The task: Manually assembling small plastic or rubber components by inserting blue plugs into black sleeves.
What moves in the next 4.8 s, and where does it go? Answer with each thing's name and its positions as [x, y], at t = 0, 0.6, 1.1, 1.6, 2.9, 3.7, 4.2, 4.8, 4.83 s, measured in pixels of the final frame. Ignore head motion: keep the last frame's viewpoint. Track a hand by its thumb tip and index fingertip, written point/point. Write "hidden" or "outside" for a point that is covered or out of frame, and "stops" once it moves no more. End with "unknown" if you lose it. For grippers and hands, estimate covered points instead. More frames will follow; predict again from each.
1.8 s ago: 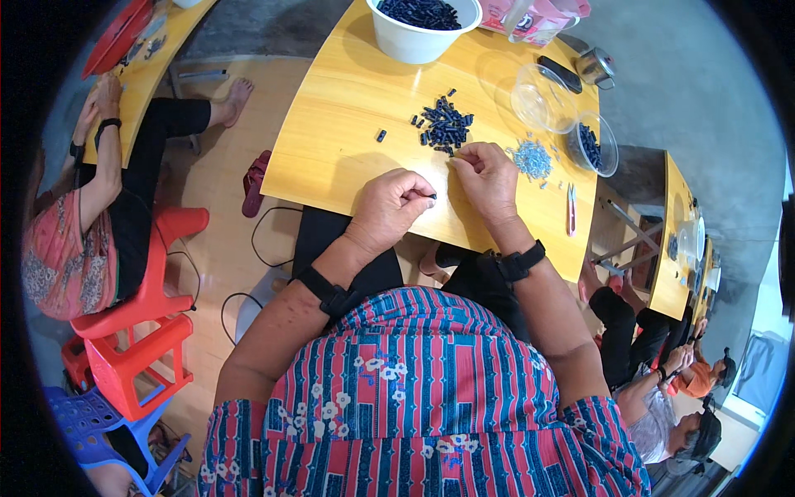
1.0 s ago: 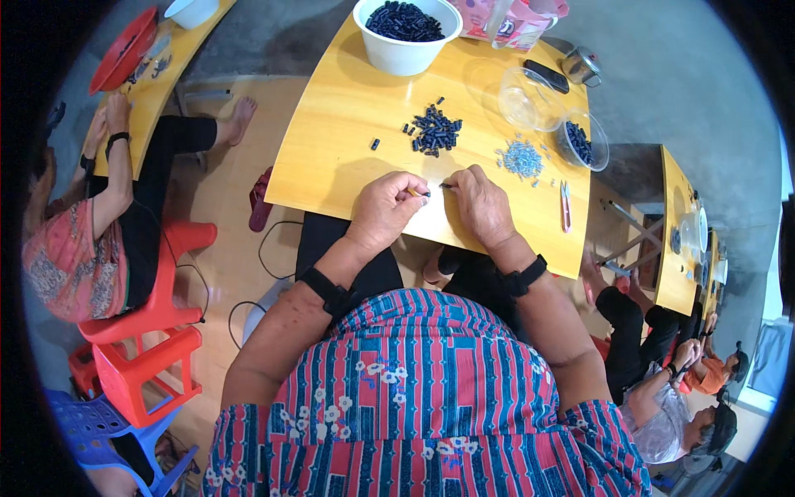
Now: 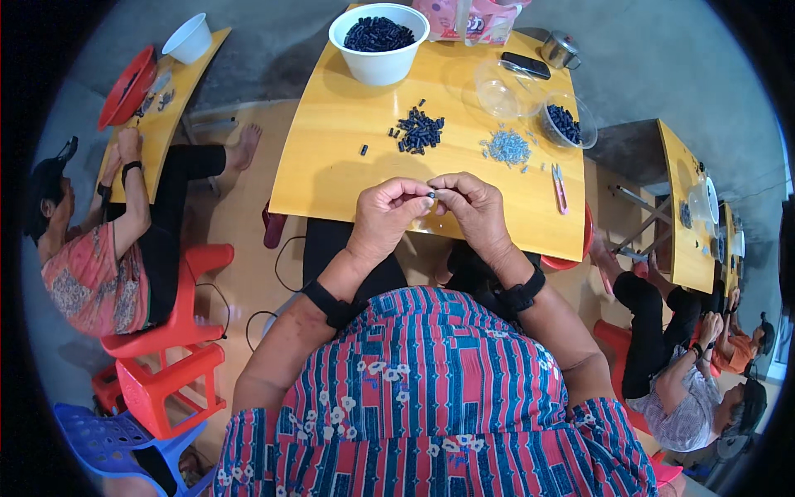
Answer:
right hand: [438, 193]/[433, 188] [446, 192]/[441, 189] [447, 193]/[444, 188] [452, 195]/[444, 191] [442, 202]/[435, 199] [430, 217]/[428, 191] stops

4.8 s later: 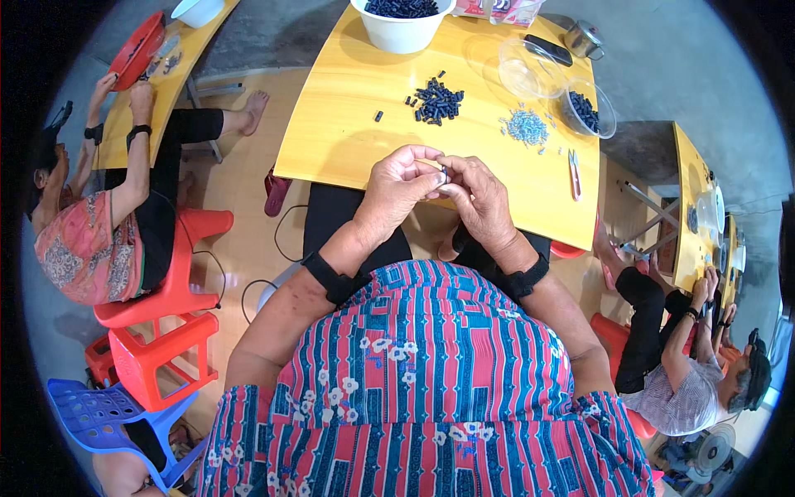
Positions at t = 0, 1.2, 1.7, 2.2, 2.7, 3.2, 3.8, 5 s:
black sleeve: [445, 171] [437, 186] [449, 182] [450, 188] [458, 190] hidden hidden hidden
left hand: [439, 174]/[441, 158] [441, 191]/[448, 167] [447, 186]/[455, 163] [447, 188]/[452, 166] [449, 191]/[449, 186] [452, 190]/[447, 169] [444, 197]/[443, 170] [430, 184]/[425, 153]
right hand: [442, 187]/[441, 159] [448, 187]/[447, 182] [453, 184]/[455, 184] [456, 187]/[454, 182] [467, 172]/[461, 159] [420, 161]/[413, 149] [400, 181]/[404, 152] [379, 175]/[393, 146]

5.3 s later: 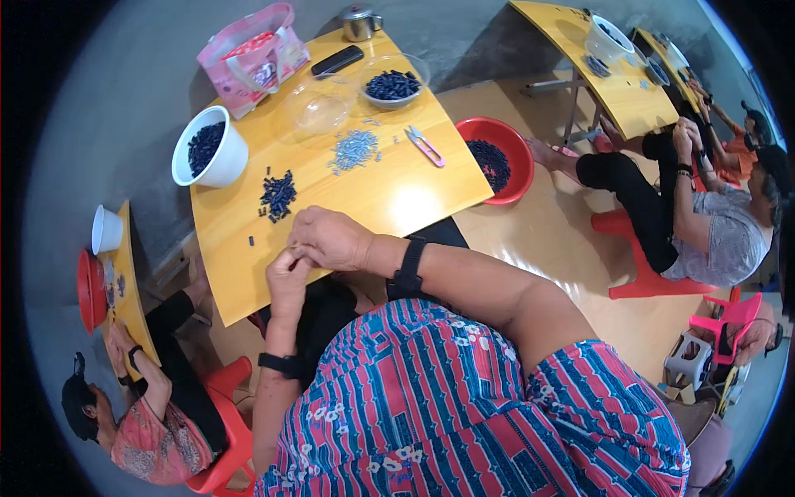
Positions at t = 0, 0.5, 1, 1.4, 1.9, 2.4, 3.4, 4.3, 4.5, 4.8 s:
black sleeve: [251, 241] [251, 241] [251, 241] [251, 241] [251, 241] [260, 244] [330, 256] [333, 247] [328, 250] [325, 248]
small translucent blue plug: hidden hidden hidden hidden hidden hidden [362, 169] [376, 155] [372, 161] [379, 165]
left hand: [311, 256]/[311, 257] [296, 266]/[302, 259] [327, 258]/[333, 255] [311, 261]/[309, 260] [311, 266]/[309, 267] [312, 265]/[310, 265] [332, 263]/[336, 259] [336, 254]/[330, 252] [333, 255]/[327, 253] [328, 254]/[324, 254]
right hand: [297, 255]/[297, 247] [308, 278]/[303, 266] [358, 161]/[350, 145] [376, 99]/[368, 88] [270, 230]/[256, 232] [271, 236]/[262, 237] [338, 250]/[322, 242] [393, 153]/[388, 152] [387, 157]/[385, 157] [394, 168]/[391, 163]

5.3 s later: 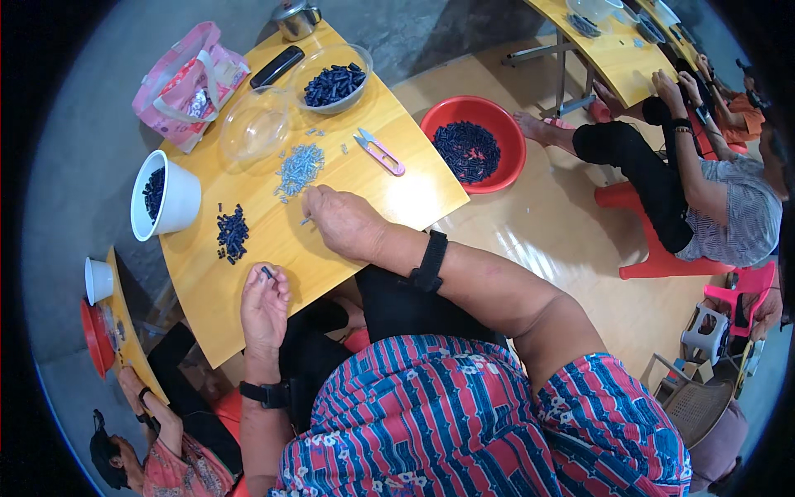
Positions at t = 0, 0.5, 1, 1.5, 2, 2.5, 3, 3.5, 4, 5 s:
black sleeve: [267, 272] [265, 260] [268, 267] [279, 264] [292, 249] hidden hidden hidden hidden hidden
small translucent blue plug: [306, 221] [308, 212] [323, 189] [316, 212] [269, 258] [268, 256] [271, 255] [271, 255] [273, 248] [289, 229]
left hand: [262, 272]/[270, 269] [254, 254]/[265, 255] [260, 263]/[264, 259] [266, 260]/[274, 255] [291, 249]/[294, 246] [294, 249]/[295, 248] [292, 248]/[292, 249] [288, 240]/[289, 250] [282, 236]/[293, 244] [288, 242]/[292, 245]
right hand: [327, 218]/[317, 208] [321, 209]/[321, 205] [333, 197]/[331, 191] [338, 209]/[337, 207] [310, 238]/[301, 230] [307, 233]/[304, 230] [306, 237]/[312, 240] [307, 237]/[312, 240] [306, 229]/[311, 234] [322, 211]/[320, 210]

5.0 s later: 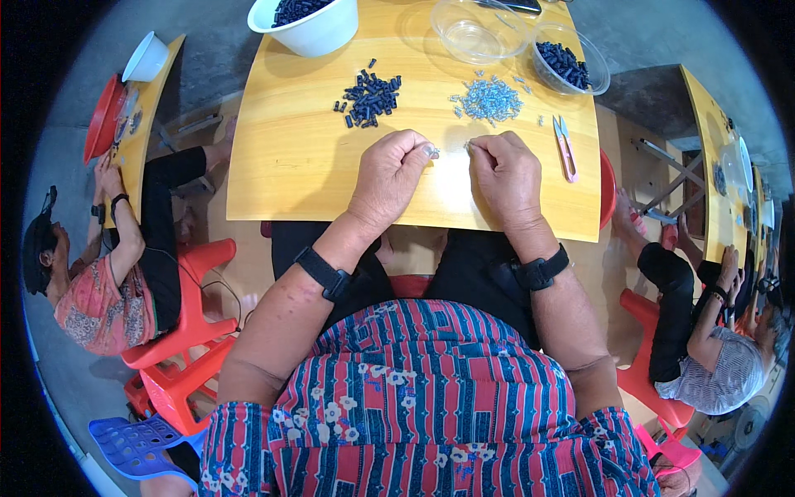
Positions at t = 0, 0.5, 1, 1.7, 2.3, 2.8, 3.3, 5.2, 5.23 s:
small translucent blue plug: [467, 145] [471, 145] [445, 157] [436, 161] [449, 158] [448, 160] [448, 161] [452, 153] [452, 153]
left hand: [427, 150]/[425, 155] [432, 157]/[428, 155] [434, 165]/[433, 157] [428, 164]/[425, 162] [437, 155]/[433, 165] [436, 167]/[439, 154] [439, 163]/[434, 161] [444, 153]/[440, 153] [443, 153]/[439, 153]
right hand: [477, 149]/[475, 147] [481, 154]/[480, 148] [453, 162]/[453, 160] [453, 164]/[450, 164] [461, 162]/[462, 163] [457, 164]/[458, 163] [459, 164]/[461, 164] [463, 156]/[462, 154] [463, 156]/[461, 154]

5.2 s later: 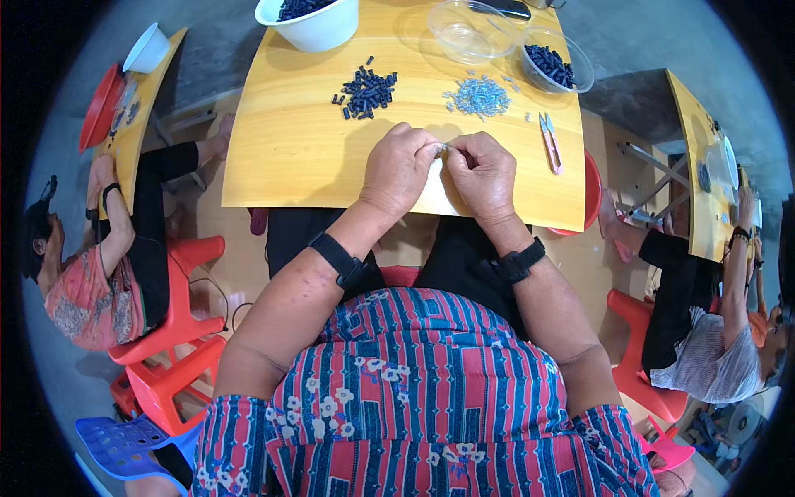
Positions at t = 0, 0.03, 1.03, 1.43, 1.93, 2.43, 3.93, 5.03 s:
black sleeve: hidden hidden hidden hidden hidden hidden [386, 196] [382, 175]
left hand: [436, 147]/[432, 147] [435, 146]/[431, 147] [423, 149]/[432, 133] [430, 160]/[433, 145] [419, 158]/[429, 139] [386, 173]/[392, 149] [391, 210]/[401, 143] [382, 185]/[382, 179]
right hand: [454, 150]/[453, 149] [454, 150]/[453, 148] [451, 150]/[453, 148] [455, 146]/[455, 143] [482, 137]/[476, 127] [616, 170]/[615, 160] [395, 200]/[385, 187] [473, 183]/[470, 178]

